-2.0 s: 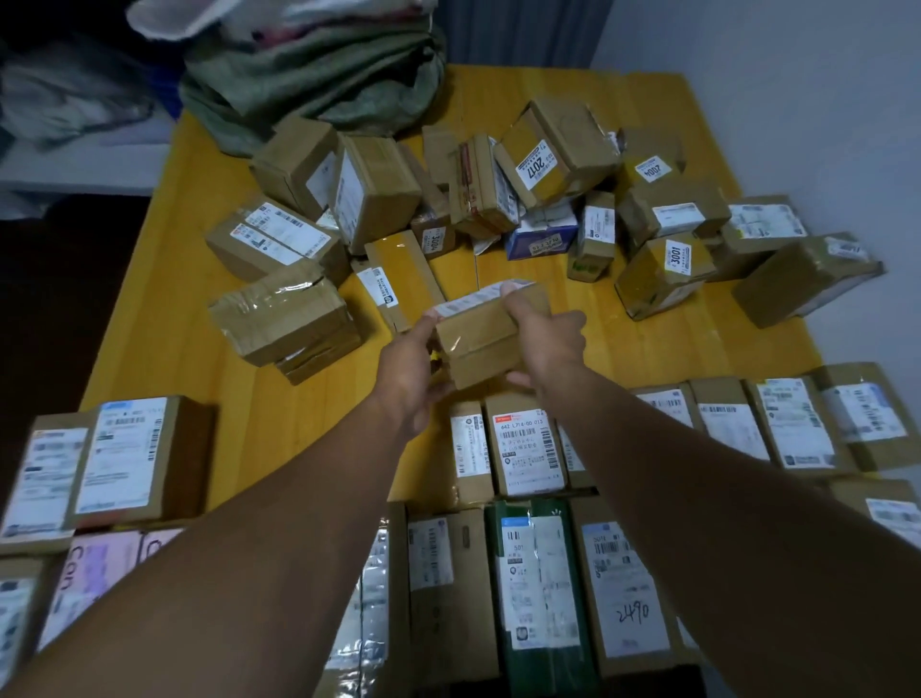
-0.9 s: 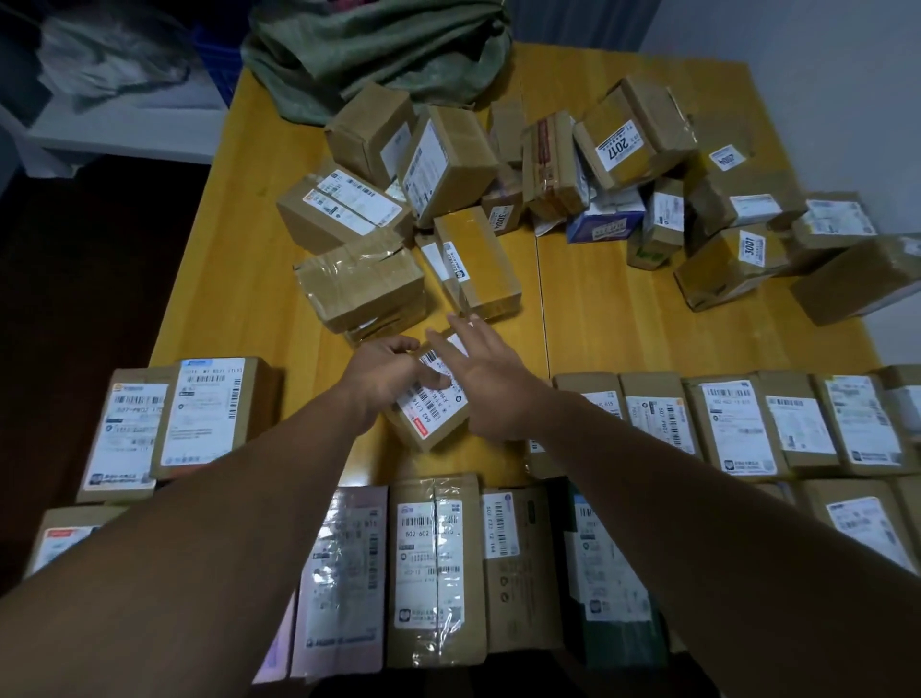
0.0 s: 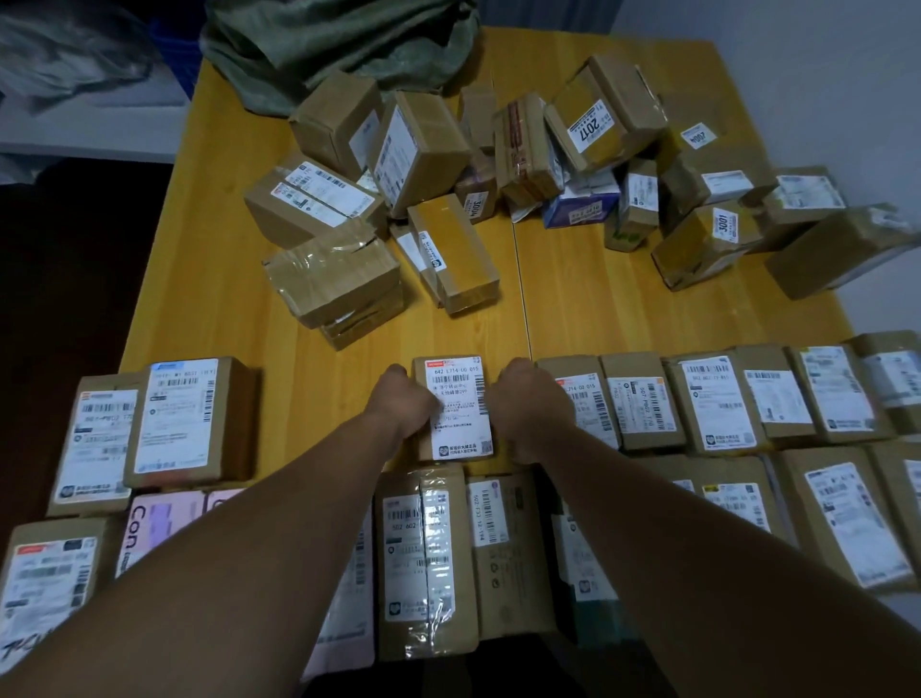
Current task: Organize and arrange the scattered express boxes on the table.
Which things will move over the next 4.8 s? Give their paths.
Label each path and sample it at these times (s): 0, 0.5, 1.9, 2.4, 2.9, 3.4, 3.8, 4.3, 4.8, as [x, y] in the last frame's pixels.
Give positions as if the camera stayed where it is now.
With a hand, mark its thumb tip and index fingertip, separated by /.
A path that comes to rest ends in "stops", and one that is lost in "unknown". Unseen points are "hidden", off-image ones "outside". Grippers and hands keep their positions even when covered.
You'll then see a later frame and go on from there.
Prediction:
brown box with red-marked shipping label: [455, 409] [476, 411] [446, 415] stops
crumpled taped box with 57-2-3207 sticker: [332, 272] [332, 272] [311, 266] [298, 327] [300, 360] [262, 388] [251, 424] [252, 405] [252, 405]
small brown box with label marked 2: [366, 317] [366, 317] [366, 317] [366, 317] [366, 317] [366, 317] [366, 317] [366, 317] [346, 289]
left hand: [436, 413]/[414, 382] [451, 415]/[441, 378] [304, 280]/[302, 300] [317, 357]/[289, 300] [280, 324]/[291, 321] [236, 353]/[236, 342] [190, 403]/[208, 387] [198, 406]/[211, 390] [325, 331]/[286, 294]
right hand: [500, 382]/[510, 385] [534, 384]/[533, 379] [409, 368]/[419, 356] [351, 276]/[333, 306] [340, 354]/[337, 340] [308, 363]/[315, 384] [300, 406]/[311, 419] [312, 413]/[311, 414] [390, 359]/[395, 360]

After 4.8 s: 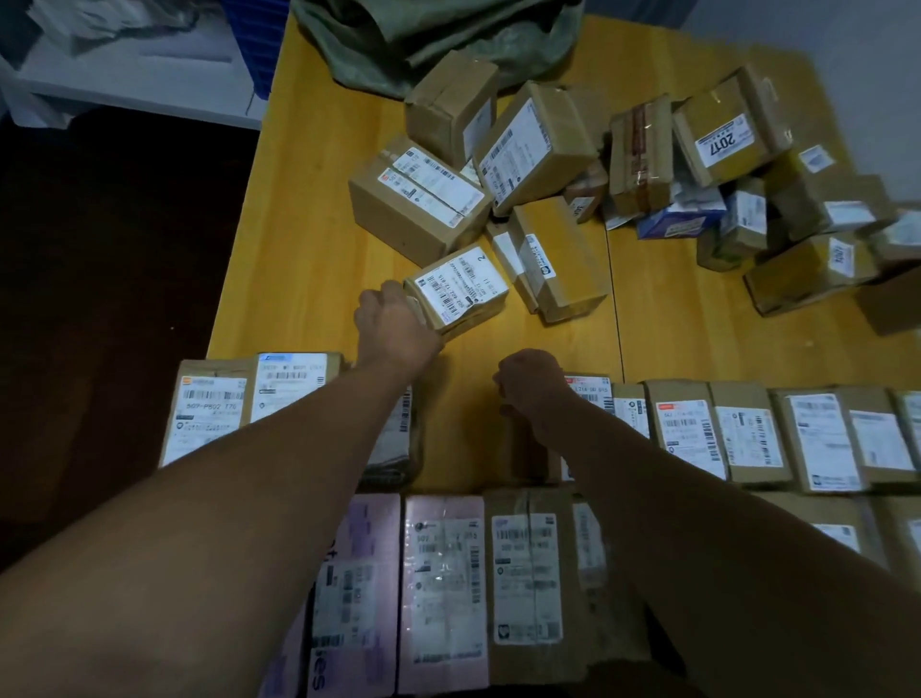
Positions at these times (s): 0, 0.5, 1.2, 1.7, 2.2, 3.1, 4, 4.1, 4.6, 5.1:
brown box with red-marked shipping label: [578, 414] [578, 414] [578, 414] [582, 433] [568, 431] [526, 430] [528, 428] [530, 428] [524, 440] [524, 440]
small brown box with label marked 2: [456, 289] [489, 292] [507, 409] [516, 431] [503, 433] [465, 440] [465, 442] [466, 445] [471, 426] [471, 426]
left hand: [442, 334]/[401, 290] [459, 323]/[424, 279] [474, 381]/[483, 324] [509, 426]/[510, 365] [485, 414]/[498, 370] [455, 418]/[453, 360] [462, 403]/[448, 366] [478, 392]/[464, 356] [536, 353]/[520, 314] [545, 384]/[524, 345]
right hand: [503, 367]/[500, 368] [534, 329]/[529, 328] [552, 363]/[547, 360] [562, 392]/[564, 375] [552, 414]/[579, 372] [527, 421]/[549, 383] [547, 429]/[566, 403] [557, 422]/[577, 401] [589, 363]/[610, 341] [551, 300]/[599, 268]

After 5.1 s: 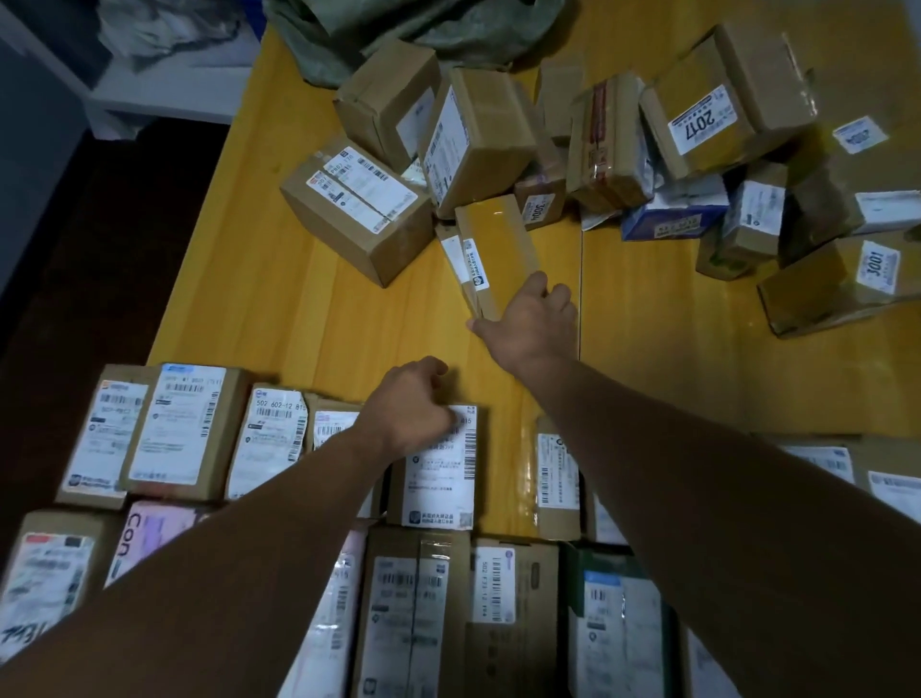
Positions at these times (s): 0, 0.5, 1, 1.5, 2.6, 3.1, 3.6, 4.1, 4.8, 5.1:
long narrow box with yellow tape: [498, 256] [511, 278] [504, 342] [501, 381] [539, 391] [535, 411] [519, 426] [501, 438] [506, 458] [507, 462]
left hand: [452, 413]/[443, 366] [429, 396]/[432, 357] [474, 351]/[449, 357] [511, 457]/[462, 396] [464, 419]/[485, 317] [446, 443]/[453, 397] [508, 455]/[497, 441] [532, 480]/[472, 441] [494, 488]/[488, 480] [490, 488]/[489, 490]
right hand: [471, 316]/[537, 279] [506, 300]/[555, 301] [557, 392]/[521, 385] [538, 458]/[516, 434] [545, 382]/[571, 385] [535, 435]/[554, 429] [548, 454]/[524, 438] [528, 461]/[515, 451] [541, 476]/[529, 470] [541, 484]/[534, 482]

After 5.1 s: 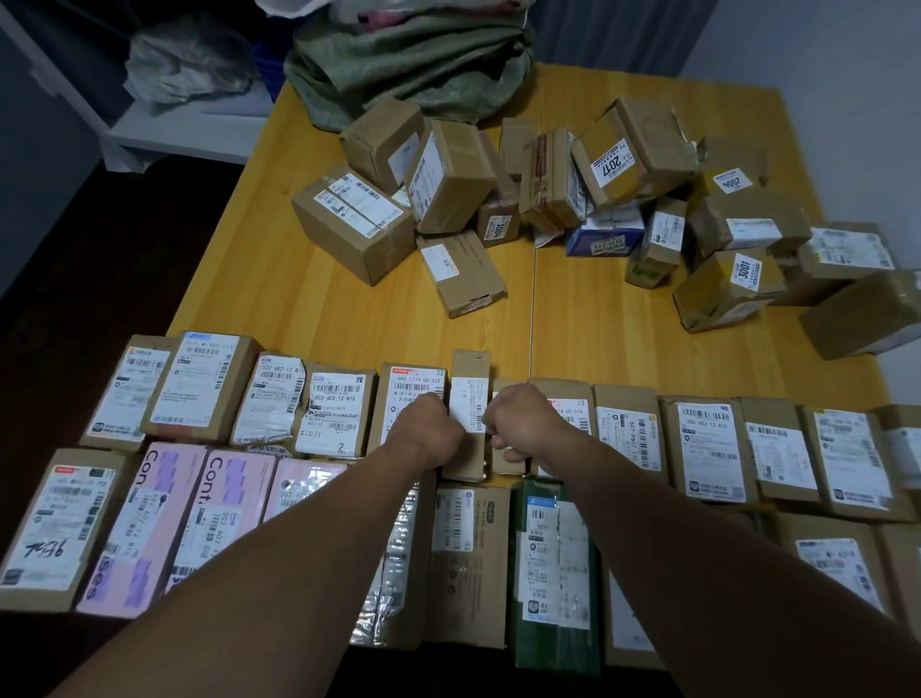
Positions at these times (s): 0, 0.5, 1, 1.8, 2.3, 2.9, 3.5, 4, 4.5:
brown box with purple-edged label: [865, 314] [865, 314] [865, 314] [865, 314] [865, 314] [864, 312] [850, 345] [842, 350] [813, 353]
left hand: [453, 428]/[451, 426] [473, 367]/[465, 347] [518, 360]/[516, 355] [783, 352]/[786, 354] [817, 338]/[797, 302] [780, 363]/[755, 356] [766, 372]/[737, 365] [758, 364]/[737, 363] [748, 373]/[731, 369]
right hand: [493, 423]/[487, 420] [518, 384]/[511, 376] [568, 389]/[556, 387] [872, 370]/[867, 384] [912, 321]/[916, 326] [902, 306]/outside [893, 303]/[918, 295] [851, 326]/[891, 305] [885, 349]/[894, 327]

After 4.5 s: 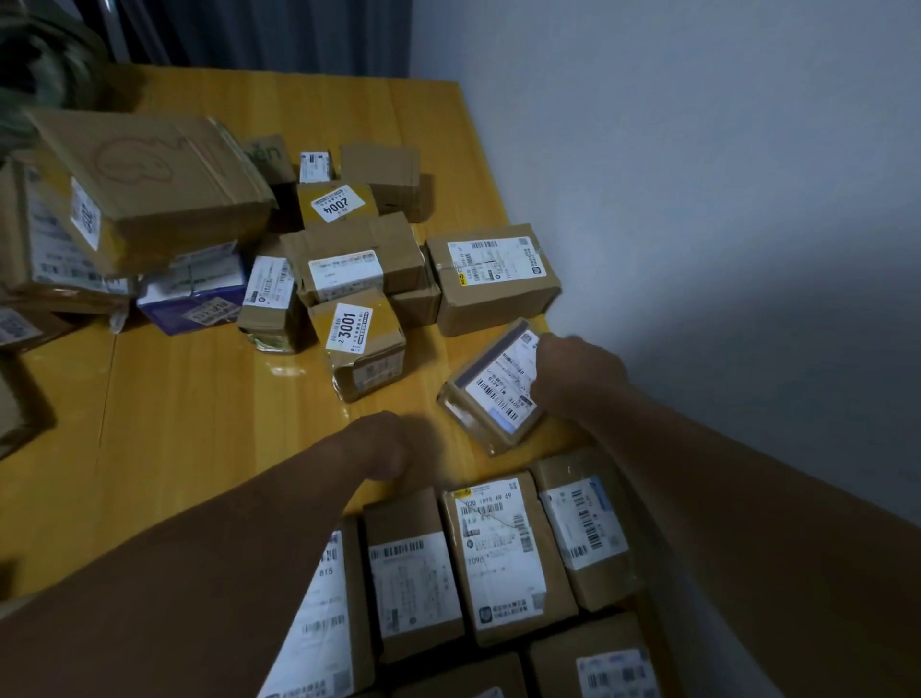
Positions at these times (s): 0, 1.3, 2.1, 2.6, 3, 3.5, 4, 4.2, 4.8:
brown box with purple-edged label: [498, 386] [535, 400] [514, 416] stops
small yellow-taped box with 3001 sticker: [358, 343] [358, 343] [358, 343] [354, 345] [367, 372] [434, 409] [435, 410] [435, 416] [467, 417]
left hand: [403, 449]/[397, 441] [407, 469]/[324, 406] [410, 465]/[334, 403] [337, 467]/[290, 398] [347, 473]/[286, 396] [348, 472]/[287, 392] [342, 474]/[287, 392] [337, 475]/[287, 393] [345, 477]/[291, 390]
right hand: [531, 383]/[541, 352] [497, 400]/[556, 336] [434, 365]/[455, 322] [366, 371]/[342, 299] [350, 378]/[367, 283] [438, 368]/[461, 374] [401, 434]/[412, 355] [395, 411]/[422, 352] [429, 420]/[450, 355]

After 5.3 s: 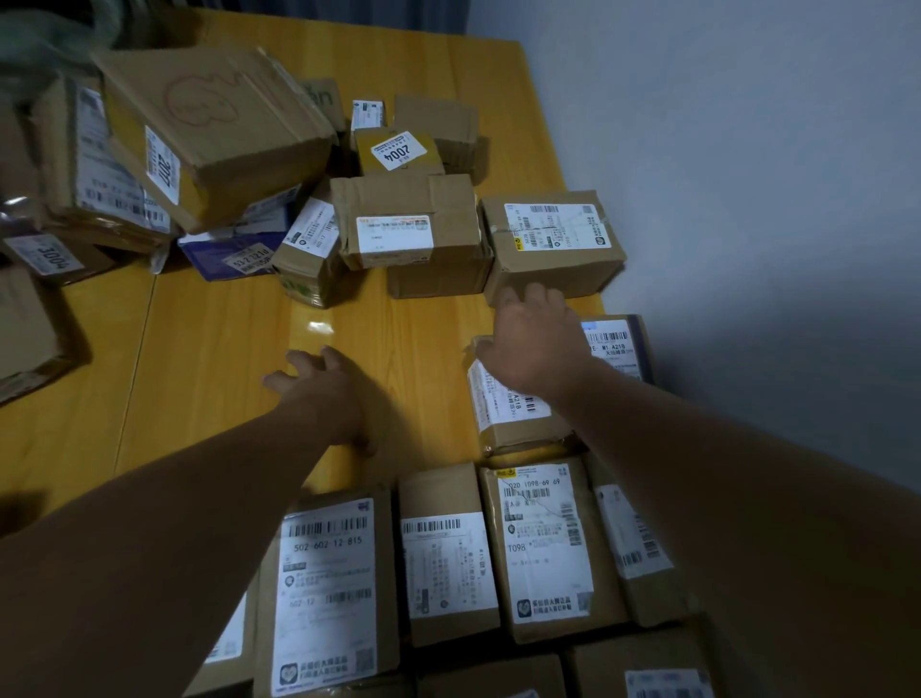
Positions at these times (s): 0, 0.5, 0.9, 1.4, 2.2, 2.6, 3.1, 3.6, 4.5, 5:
oblong brown box with orange-marked wraparound label: [406, 220] [400, 218] [389, 214] [421, 254] [397, 349] [393, 379] [426, 397] [437, 399] stops
small plain brown box: [437, 271] [437, 271] [437, 271] [437, 271] [437, 271] [437, 271] [437, 271] [437, 271] [438, 243] [417, 253]
left hand: [379, 444]/[324, 343] [389, 451]/[329, 340] [379, 448]/[324, 336] [349, 375]/[331, 347] [350, 360]/[349, 312] [373, 386]/[382, 392] [421, 417]/[401, 396] [412, 383]/[401, 391] [420, 280]/[422, 222] [413, 309]/[377, 226]
right hand: [480, 337]/[507, 298] [431, 267]/[428, 164] [397, 269]/[427, 193] [420, 277]/[424, 270] [417, 327]/[425, 286] [453, 314]/[463, 300] [517, 363]/[513, 370] [515, 346]/[515, 352] [520, 278]/[524, 255] [497, 292]/[500, 268]

